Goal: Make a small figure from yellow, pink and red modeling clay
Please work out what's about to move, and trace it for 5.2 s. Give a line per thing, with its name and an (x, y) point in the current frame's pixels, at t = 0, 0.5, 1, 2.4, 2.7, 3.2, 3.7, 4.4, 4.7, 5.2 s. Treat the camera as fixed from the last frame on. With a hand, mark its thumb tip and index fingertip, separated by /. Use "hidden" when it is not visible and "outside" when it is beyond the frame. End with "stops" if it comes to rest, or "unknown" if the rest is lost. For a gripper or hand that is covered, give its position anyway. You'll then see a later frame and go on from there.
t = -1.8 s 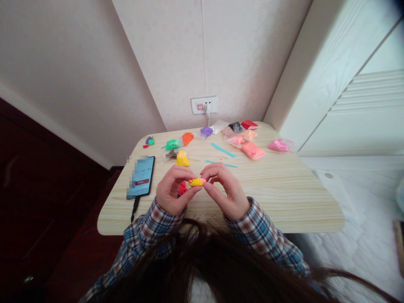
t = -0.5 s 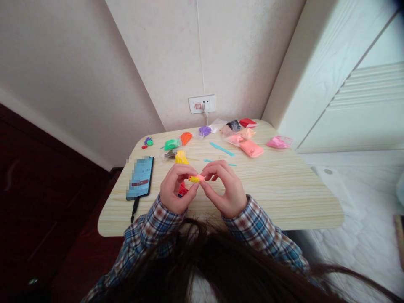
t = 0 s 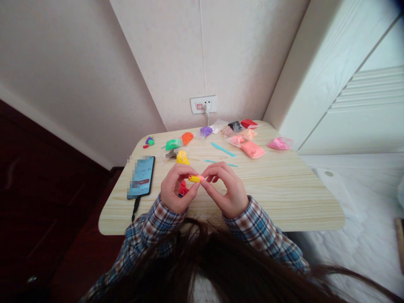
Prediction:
small yellow and pink clay figure: (196, 178) (190, 181) (192, 179) (199, 186) (200, 186) (202, 189) (202, 188) (195, 179) stops
left hand: (198, 184)/(199, 175) (194, 183)/(194, 179) (196, 183)/(192, 177) (203, 192)/(200, 183) (203, 192)/(201, 184) (204, 195)/(204, 186) (203, 194)/(205, 186) (197, 183)/(196, 176) stops
right hand: (201, 182)/(200, 179) (233, 173)/(230, 173) (228, 179)/(230, 180) (207, 186)/(207, 186) (207, 187)/(206, 187) (206, 190)/(210, 187) (208, 189)/(210, 183) (213, 213)/(211, 213) (212, 209)/(212, 210) (216, 209)/(214, 209)

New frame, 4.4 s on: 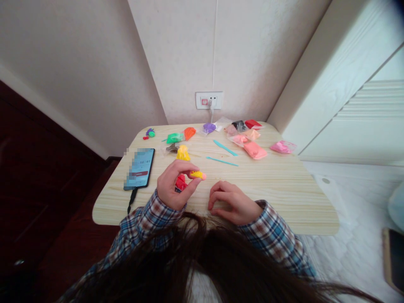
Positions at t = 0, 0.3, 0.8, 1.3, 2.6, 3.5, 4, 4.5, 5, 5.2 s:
left hand: (198, 179)/(198, 172) (198, 179)/(198, 171) (198, 179)/(197, 173) (199, 179)/(198, 173) (196, 180)/(196, 173) (202, 185)/(194, 178) (202, 185)/(197, 179) stops
right hand: (211, 211)/(209, 210) (210, 206)/(210, 207) (214, 206)/(212, 206) (212, 209)/(209, 207) (295, 172)/(297, 174) (208, 181)/(207, 179) (207, 182)/(207, 181) (206, 183)/(210, 180) (205, 184)/(205, 182) (206, 183)/(204, 181)

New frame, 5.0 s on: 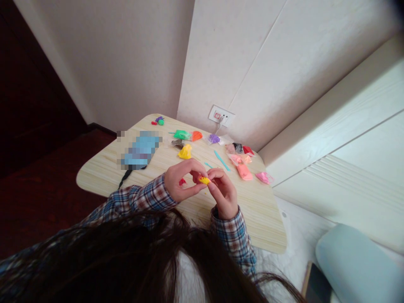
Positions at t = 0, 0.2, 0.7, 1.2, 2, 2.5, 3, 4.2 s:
left hand: (205, 185)/(208, 178) (204, 185)/(207, 178) (204, 185)/(208, 179) (203, 185)/(206, 176) (206, 185)/(205, 170) stops
right hand: (210, 183)/(209, 182) (211, 182)/(208, 181) (207, 183)/(207, 180) (208, 184)/(207, 180) (208, 185)/(209, 181) (205, 189)/(211, 170) (204, 190)/(208, 175) (205, 189)/(208, 175)

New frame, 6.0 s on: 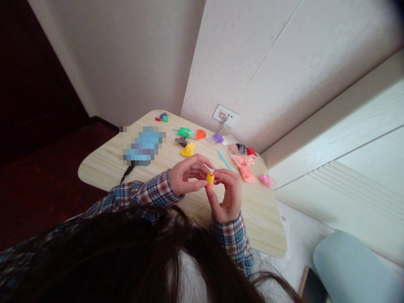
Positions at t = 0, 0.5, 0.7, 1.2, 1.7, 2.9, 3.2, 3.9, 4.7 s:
small yellow and pink clay figure: (210, 178) (207, 173) (207, 172) (207, 168) (209, 172) (210, 179) stops
left hand: (207, 186)/(212, 169) (209, 179)/(210, 169) (208, 177)/(209, 167) (207, 173)/(209, 163) (209, 184)/(214, 166) (208, 186)/(215, 175) (209, 186)/(215, 176) stops
right hand: (209, 189)/(213, 176) (215, 184)/(219, 173) (218, 182)/(216, 180) (215, 185)/(215, 184) (216, 182)/(216, 182) (211, 185)/(213, 181) stops

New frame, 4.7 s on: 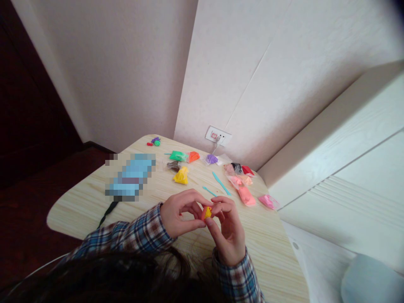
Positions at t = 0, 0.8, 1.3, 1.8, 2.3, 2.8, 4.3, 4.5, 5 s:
left hand: (208, 225)/(211, 209) (207, 220)/(207, 204) (204, 218)/(206, 205) (204, 217)/(204, 206) (202, 217)/(206, 205) (202, 217)/(207, 205) (204, 217)/(205, 205) stops
right hand: (208, 218)/(212, 215) (206, 217)/(205, 213) (204, 216)/(203, 220) (203, 217)/(203, 219) (203, 217)/(202, 217) (203, 216)/(203, 218) (202, 218)/(203, 217) (202, 219)/(202, 217) (204, 218)/(209, 211)

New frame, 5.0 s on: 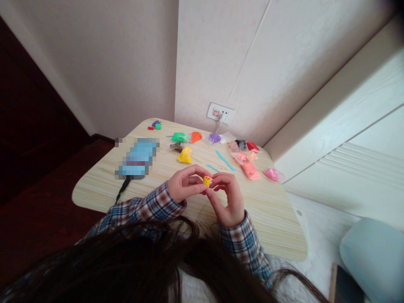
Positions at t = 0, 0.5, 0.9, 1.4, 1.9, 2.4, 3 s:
left hand: (209, 188)/(209, 179) (209, 189)/(205, 178) (210, 185)/(205, 180) (209, 185)/(205, 182) (209, 189)/(208, 180) (208, 187)/(207, 181) (206, 194)/(211, 188)
right hand: (208, 190)/(212, 183) (207, 193)/(210, 179) (206, 195)/(209, 181) (204, 195)/(208, 180) (208, 195)/(211, 180) (208, 196)/(210, 181) (215, 200)/(212, 185)

